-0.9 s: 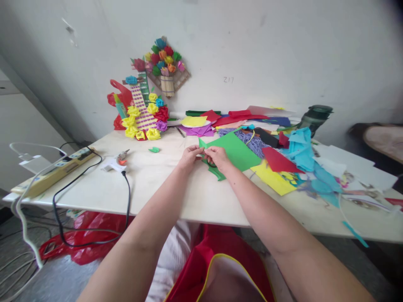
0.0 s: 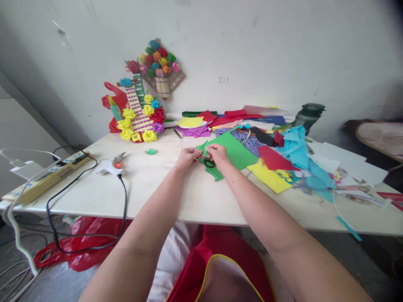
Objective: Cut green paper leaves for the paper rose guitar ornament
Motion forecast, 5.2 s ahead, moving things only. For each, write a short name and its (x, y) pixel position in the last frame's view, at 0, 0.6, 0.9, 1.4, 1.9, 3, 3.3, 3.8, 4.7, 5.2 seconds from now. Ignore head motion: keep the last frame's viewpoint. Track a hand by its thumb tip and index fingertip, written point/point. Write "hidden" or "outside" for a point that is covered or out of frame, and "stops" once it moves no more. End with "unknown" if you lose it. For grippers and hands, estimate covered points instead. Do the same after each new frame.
black-handled scissors: (208, 162) (208, 162) (208, 162) (204, 160) (204, 156) (213, 153) (217, 155) (224, 159) stops
small green paper leaf: (201, 147) (177, 143) (166, 154) (160, 151) stops
left hand: (204, 151)/(200, 156) (177, 147)/(178, 150) (163, 151)/(164, 152) (186, 150)/(187, 150) (194, 157)/(196, 145) (193, 155)/(195, 155) (191, 155)/(195, 151) (194, 158)/(198, 153) (191, 146)/(192, 142) (193, 151)/(192, 143)
right hand: (206, 148)/(207, 149) (206, 148)/(206, 149) (206, 149)/(205, 150) (209, 159)/(206, 155) (210, 160)/(204, 155) (216, 157)/(213, 155) (201, 161)/(205, 158) (201, 162)/(201, 159) (195, 153)/(198, 158) (195, 152)/(194, 156)

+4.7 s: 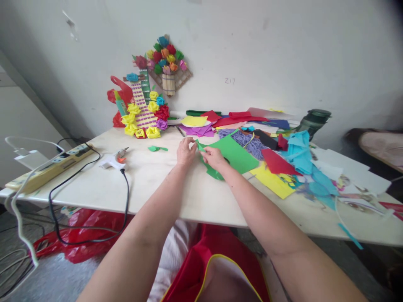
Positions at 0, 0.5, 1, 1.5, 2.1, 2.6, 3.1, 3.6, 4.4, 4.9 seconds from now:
large green paper sheet: (230, 156) (228, 157) (228, 158) (224, 160) (219, 153) (213, 149) (218, 147) (220, 146) (218, 147) (217, 153)
black-handled scissors: (226, 160) (226, 160) (226, 160) (226, 160) (215, 158) (214, 154) (214, 153) (218, 152) (216, 153) (212, 155)
thin green paper scrap: hidden hidden hidden (212, 149) (226, 152) (228, 141) (255, 142) (278, 143) (278, 161) (278, 161)
left hand: (195, 145)/(196, 141) (196, 150)/(196, 142) (195, 151)/(198, 145) (192, 149)/(192, 140) (222, 164)/(220, 165) (217, 156)/(211, 162) (216, 155)/(208, 160) (222, 155)/(213, 162) (224, 158)/(219, 162) (196, 150)/(191, 145)
right hand: (199, 152)/(202, 157) (199, 151)/(197, 155) (204, 145)/(203, 152) (215, 135)/(212, 138) (228, 131)/(224, 134) (227, 130)/(222, 134) unknown

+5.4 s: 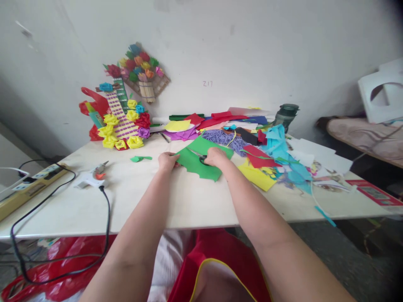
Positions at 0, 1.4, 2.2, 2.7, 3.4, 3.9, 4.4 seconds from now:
large green paper sheet: (202, 157) (184, 134) (188, 144) stops
left hand: (181, 155)/(178, 156) (156, 147)/(154, 152) (168, 141)/(170, 145) (172, 143)/(173, 147) (175, 144)/(174, 148) (175, 147)/(173, 149) (174, 148)/(169, 151)
right hand: (207, 161)/(208, 157) (212, 148)/(211, 133) (204, 146)/(205, 145) (207, 141)/(211, 145) (209, 141)/(211, 144) (206, 143)/(209, 144) (204, 143)/(208, 143)

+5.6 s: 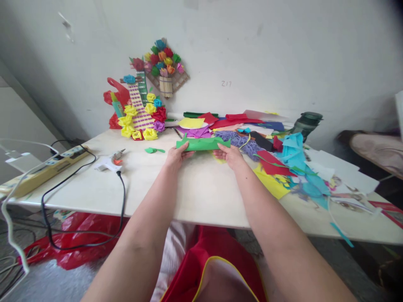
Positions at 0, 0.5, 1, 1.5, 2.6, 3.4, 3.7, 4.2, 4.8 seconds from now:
large green paper sheet: (203, 144) (202, 140) (201, 136) (199, 134) (200, 133) (205, 127) (205, 125) (207, 128) (208, 128)
left hand: (189, 143)/(189, 144) (188, 146)/(185, 145) (186, 143)/(181, 144) (182, 141)/(173, 142) (195, 145)/(195, 144) (201, 144)/(200, 142) (202, 143)/(201, 143) (201, 143)/(200, 145) (195, 140)/(200, 148)
right hand: (217, 145)/(219, 146) (216, 145)/(218, 144) (214, 146)/(218, 143) (213, 146)/(224, 134) (212, 145)/(217, 138) (202, 147)/(204, 149) (204, 145)/(206, 150) stops

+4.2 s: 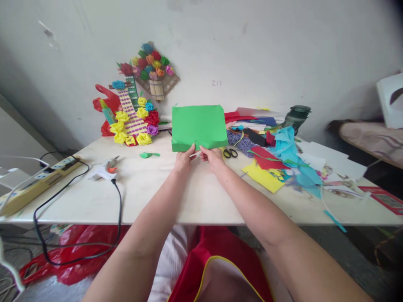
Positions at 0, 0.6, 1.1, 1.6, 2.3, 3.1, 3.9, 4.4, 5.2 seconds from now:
large green paper sheet: (199, 128) (200, 129) (203, 131) (200, 131) (197, 130) (196, 132) (190, 134) (186, 140) (186, 139)
left hand: (195, 144)/(194, 146) (188, 141)/(194, 149) (178, 142)/(186, 145) (198, 148)/(195, 153) (197, 147)/(194, 152) stops

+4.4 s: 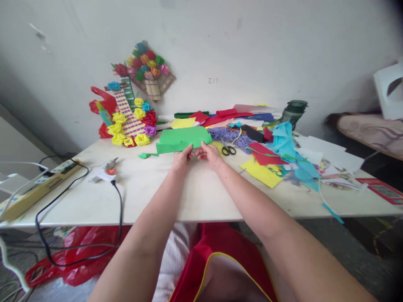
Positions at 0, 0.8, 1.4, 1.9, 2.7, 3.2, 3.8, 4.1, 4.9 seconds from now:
large green paper sheet: (184, 139) (184, 138) (182, 140) (183, 141) (191, 138) (195, 135) (195, 134) (196, 136) (188, 138)
left hand: (193, 144)/(192, 151) (192, 144)/(193, 151) (192, 144)/(194, 150) (191, 144)/(194, 150) (182, 141)/(189, 150) (169, 145)/(178, 148) (168, 146)/(175, 146) (169, 145)/(174, 147) (184, 141)/(187, 146)

